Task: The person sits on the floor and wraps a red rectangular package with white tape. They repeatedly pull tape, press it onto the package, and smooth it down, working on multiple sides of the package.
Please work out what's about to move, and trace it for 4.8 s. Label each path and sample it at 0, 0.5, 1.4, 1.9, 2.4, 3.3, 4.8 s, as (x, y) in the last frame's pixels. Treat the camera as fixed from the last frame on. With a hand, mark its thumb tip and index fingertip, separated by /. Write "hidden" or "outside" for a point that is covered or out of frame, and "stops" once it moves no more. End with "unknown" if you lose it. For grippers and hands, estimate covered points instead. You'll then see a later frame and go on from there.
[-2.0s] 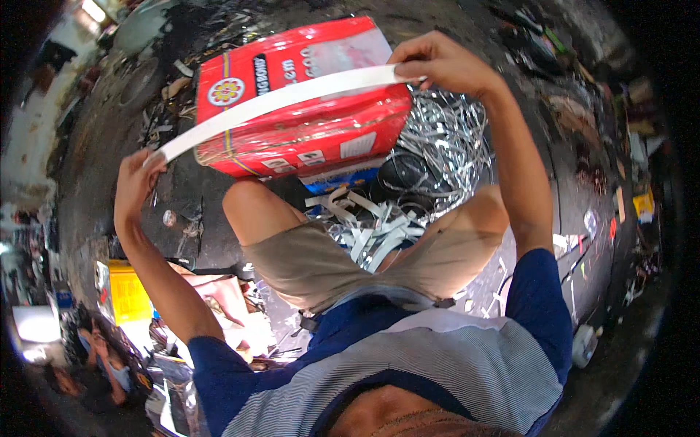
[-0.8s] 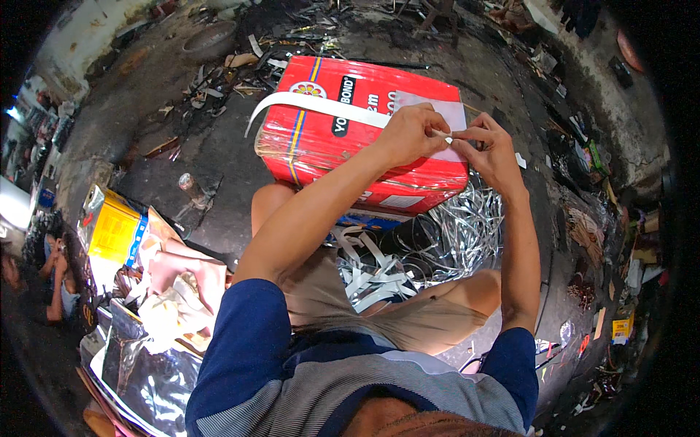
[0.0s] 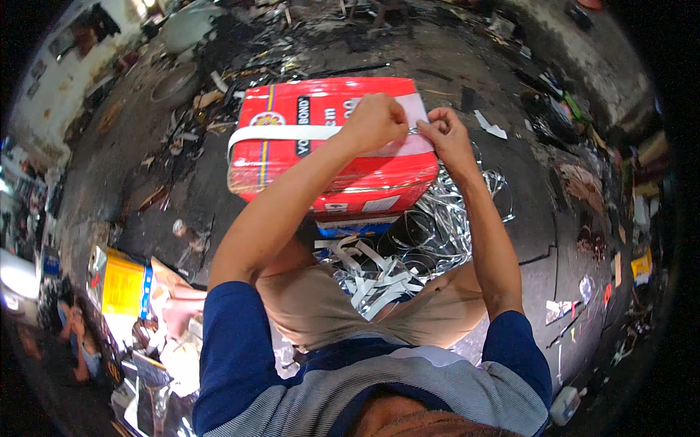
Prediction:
white and silver strip: (317, 132) (319, 134) (308, 150) (402, 179) (410, 186) hidden hidden
left hand: (404, 129)/(403, 126) (423, 129)/(420, 127) (416, 130)/(418, 127) (411, 131)/(414, 128) (413, 138)/(426, 132) (432, 165)/(446, 127) (187, 140)/(186, 151)
right hand: (419, 122)/(426, 124) (433, 125)/(436, 140) (404, 169)/(402, 172) (403, 209)/(404, 211) (411, 216)/(414, 217) (430, 224)/(428, 223) (426, 143)/(423, 152)

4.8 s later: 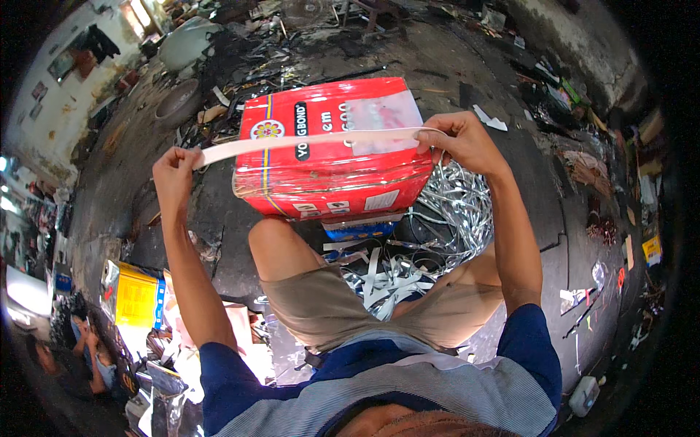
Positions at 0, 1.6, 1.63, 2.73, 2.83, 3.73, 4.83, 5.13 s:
white and silver strip: (312, 139) (310, 148) (308, 148) (318, 147) (318, 144) (317, 155) (403, 191) (428, 173)
left hand: (195, 149)/(195, 159) (398, 142)/(396, 136) (397, 141)/(395, 136) (414, 128)/(412, 126) (417, 126)/(414, 125) (415, 126)/(415, 124) (412, 144)/(424, 125) (419, 150)/(425, 119)
right hand: (422, 136)/(421, 145) (411, 140)/(413, 133) (411, 139)/(413, 133) (424, 122)/(426, 136) (429, 123)/(433, 136) (416, 149)/(411, 154) (440, 218)/(440, 220) (450, 222)/(450, 227)

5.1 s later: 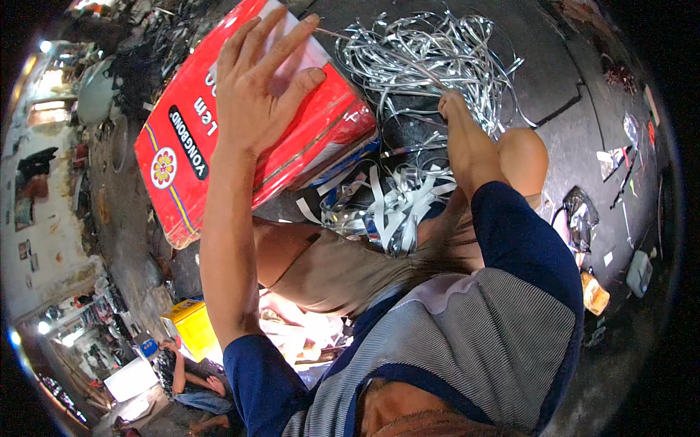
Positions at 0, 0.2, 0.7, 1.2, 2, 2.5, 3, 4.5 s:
white and silver strip: (388, 55) (412, 100) (413, 84) hidden hidden hidden hidden hidden
white and silver strip: hidden hidden hidden hidden (403, 216) (221, 186) (213, 150) (209, 143)
left hand: (322, 72)/(307, 24) (326, 72)/(303, 24) (327, 69)/(306, 19) (320, 69)/(302, 19) (400, 213)/(401, 205) (158, 247)/(166, 253) (265, 70)/(250, 47) (292, 56)/(288, 54)
right hand: (440, 97)/(443, 102) (455, 88)/(451, 94) (479, 63)/(462, 61) (397, 120)/(405, 124) (417, 204)/(419, 191) (381, 92)/(389, 88) (286, 58)/(281, 38) (299, 27)/(316, 23)

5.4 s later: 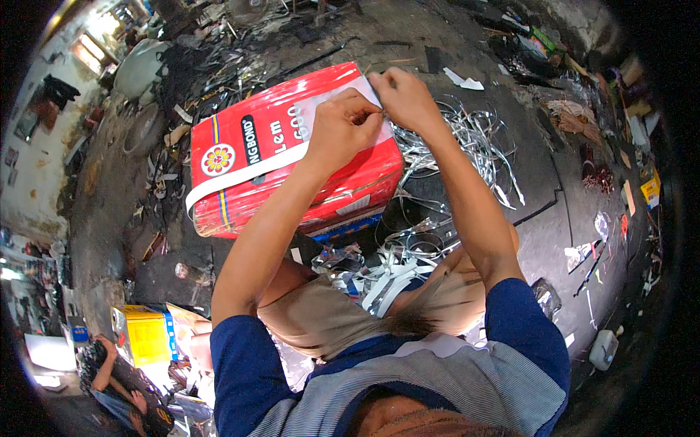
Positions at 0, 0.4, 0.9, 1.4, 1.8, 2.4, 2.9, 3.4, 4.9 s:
white and silver strip: (273, 163) (278, 164) (386, 153) (393, 167) (396, 177) hidden hidden hidden hidden
white and silver strip: hidden hidden hidden hidden hidden hidden (389, 254) (383, 254) (269, 162)
left hand: (377, 117)/(377, 114) (371, 119)/(371, 116) (379, 119)/(380, 115) (369, 131)/(382, 119) (376, 144)/(385, 122) (394, 142)/(399, 109) (380, 139)/(385, 110) (387, 275)/(367, 220) (363, 137)/(357, 130)
right hand: (377, 78)/(384, 93) (381, 120)/(378, 126) (398, 187)/(402, 188) (407, 195)/(412, 195) (429, 191)/(430, 192) (428, 202)/(434, 208) (395, 249)/(402, 245) (391, 258)/(402, 238) (378, 135)/(377, 125)

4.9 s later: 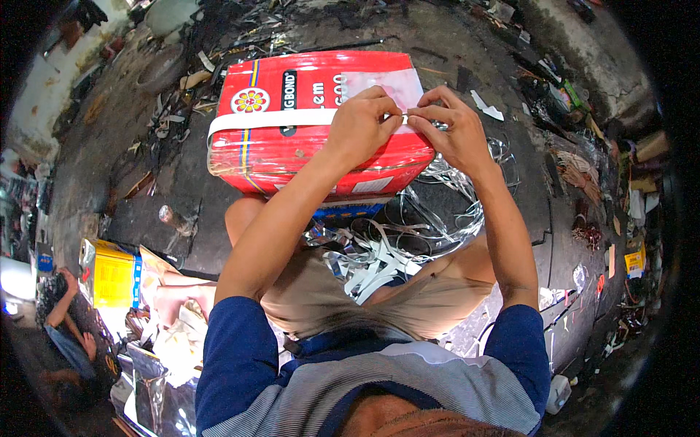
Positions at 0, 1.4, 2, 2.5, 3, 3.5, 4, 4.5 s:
white and silver strip: (301, 117) (304, 117) (306, 118) (300, 132) (399, 156) (403, 161) (437, 179) hidden
left hand: (399, 121)/(394, 113) (409, 111)/(407, 107) (416, 110)/(415, 109) (412, 109)/(413, 106) (410, 111)/(414, 107) (405, 118)/(419, 110) (424, 127)/(440, 110) (419, 125)/(434, 107)
right hand: (415, 122)/(416, 113) (420, 100)/(423, 119) (428, 75)/(426, 91) (409, 127)/(405, 134) (401, 193)/(401, 195) (413, 193)/(414, 196) (456, 220)/(458, 222) (423, 181)/(416, 185)

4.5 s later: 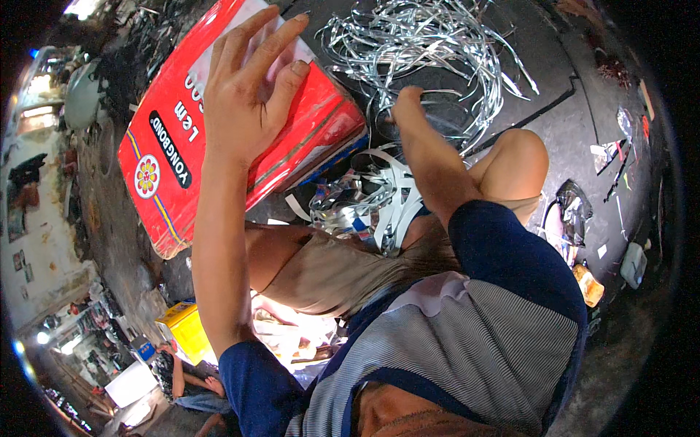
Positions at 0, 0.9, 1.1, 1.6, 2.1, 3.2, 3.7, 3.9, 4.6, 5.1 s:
white and silver strip: hidden hidden (376, 218) (376, 177) (447, 114) (206, 136) (188, 141) stops
left hand: (306, 60)/(310, 19) (299, 56)/(300, 19) (369, 162)/(380, 130) (368, 227)/(350, 195) (341, 258)/(330, 235) (129, 167)/(102, 160) (275, 57)/(269, 52) (280, 62)/(274, 54) stops
right hand: (407, 74)/(402, 80) (376, 189)/(378, 186) (390, 216)/(388, 212) (402, 189)/(405, 184) (452, 90)/(416, 165) (277, 53)/(284, 41) (291, 45)/(285, 32) (296, 56)/(292, 40) (296, 52)/(291, 39) (293, 48)/(295, 33)

